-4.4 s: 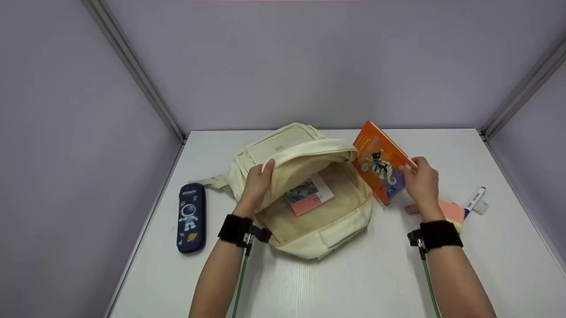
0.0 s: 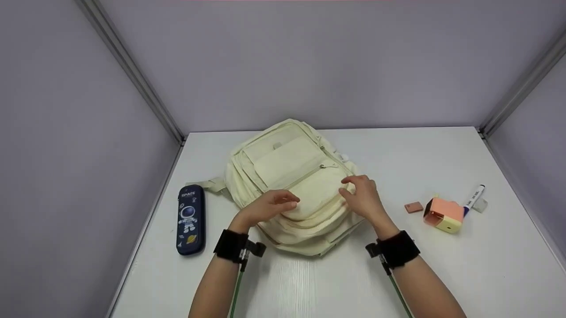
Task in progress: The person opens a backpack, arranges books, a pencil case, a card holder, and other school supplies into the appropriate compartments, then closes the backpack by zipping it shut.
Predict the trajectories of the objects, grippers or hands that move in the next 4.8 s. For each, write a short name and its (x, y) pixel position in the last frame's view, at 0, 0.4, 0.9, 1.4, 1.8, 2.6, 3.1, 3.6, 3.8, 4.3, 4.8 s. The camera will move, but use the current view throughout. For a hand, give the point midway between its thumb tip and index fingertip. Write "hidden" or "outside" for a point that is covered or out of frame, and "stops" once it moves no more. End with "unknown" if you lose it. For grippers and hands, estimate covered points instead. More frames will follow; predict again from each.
cream backpack: hidden (297, 185) (300, 186) (314, 183) (321, 178) stops

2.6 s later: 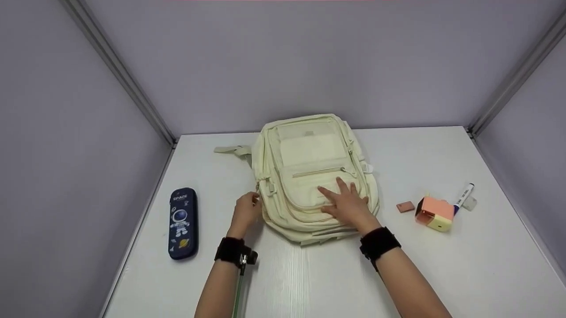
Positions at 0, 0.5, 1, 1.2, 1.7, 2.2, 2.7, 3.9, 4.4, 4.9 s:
left hand: (258, 196) (254, 187) (259, 195) (257, 204) (257, 220) (264, 234) (276, 242) (278, 230) (273, 224) (273, 223)
right hand: (319, 198) (319, 198) (318, 198) (319, 198) (318, 197) (318, 197) (318, 197) (282, 243) (284, 235) (305, 237)

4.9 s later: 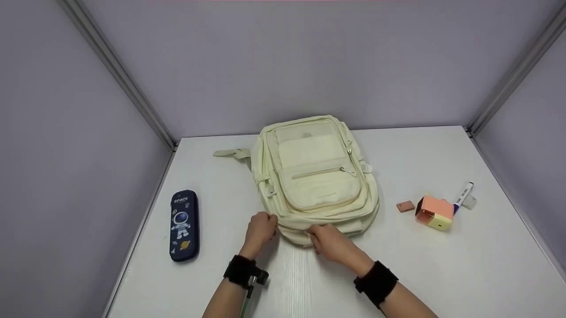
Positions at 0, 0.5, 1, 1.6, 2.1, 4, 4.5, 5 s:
cream backpack: (314, 179) (314, 179) (314, 179) (314, 179) (313, 178) (311, 193) stops
left hand: (273, 223) (274, 223) (272, 219) (277, 209) (331, 217) (310, 245) (308, 236) (309, 228)
right hand: (306, 237) (322, 240) (345, 235) (353, 230) (349, 228) (374, 195) (369, 183) (349, 187)

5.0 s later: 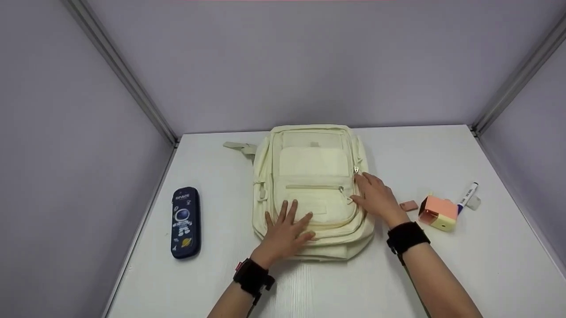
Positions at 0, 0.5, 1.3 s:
right hand: (352, 186) (353, 171) (359, 179)

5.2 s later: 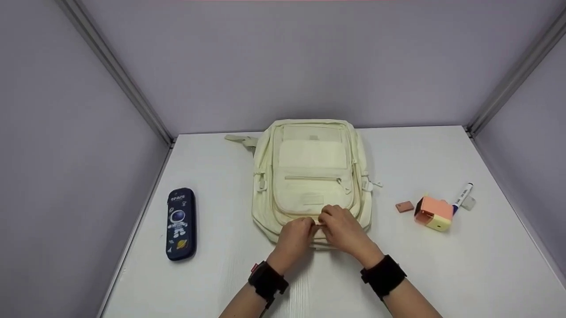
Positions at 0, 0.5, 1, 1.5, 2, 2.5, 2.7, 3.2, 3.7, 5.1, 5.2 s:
cream backpack: (311, 183) (312, 184) (313, 184) (316, 188) (316, 189) (316, 189) (316, 189) (316, 191) (315, 191) (314, 200) (314, 200)
left hand: (314, 228) (300, 225) (275, 218) (263, 204) (262, 184) (263, 175) (269, 173) (296, 190) (304, 209) (290, 178) (290, 176)
right hand: (319, 225) (323, 225) (325, 228) (341, 236) (341, 238) (334, 228) (337, 228) (339, 220) (339, 209) (350, 164) (348, 160)

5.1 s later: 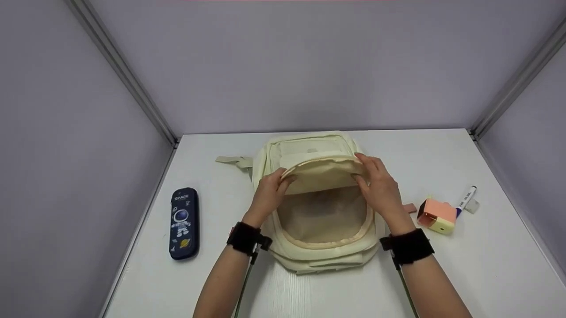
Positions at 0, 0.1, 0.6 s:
right hand: (353, 165) (352, 161) (347, 155)

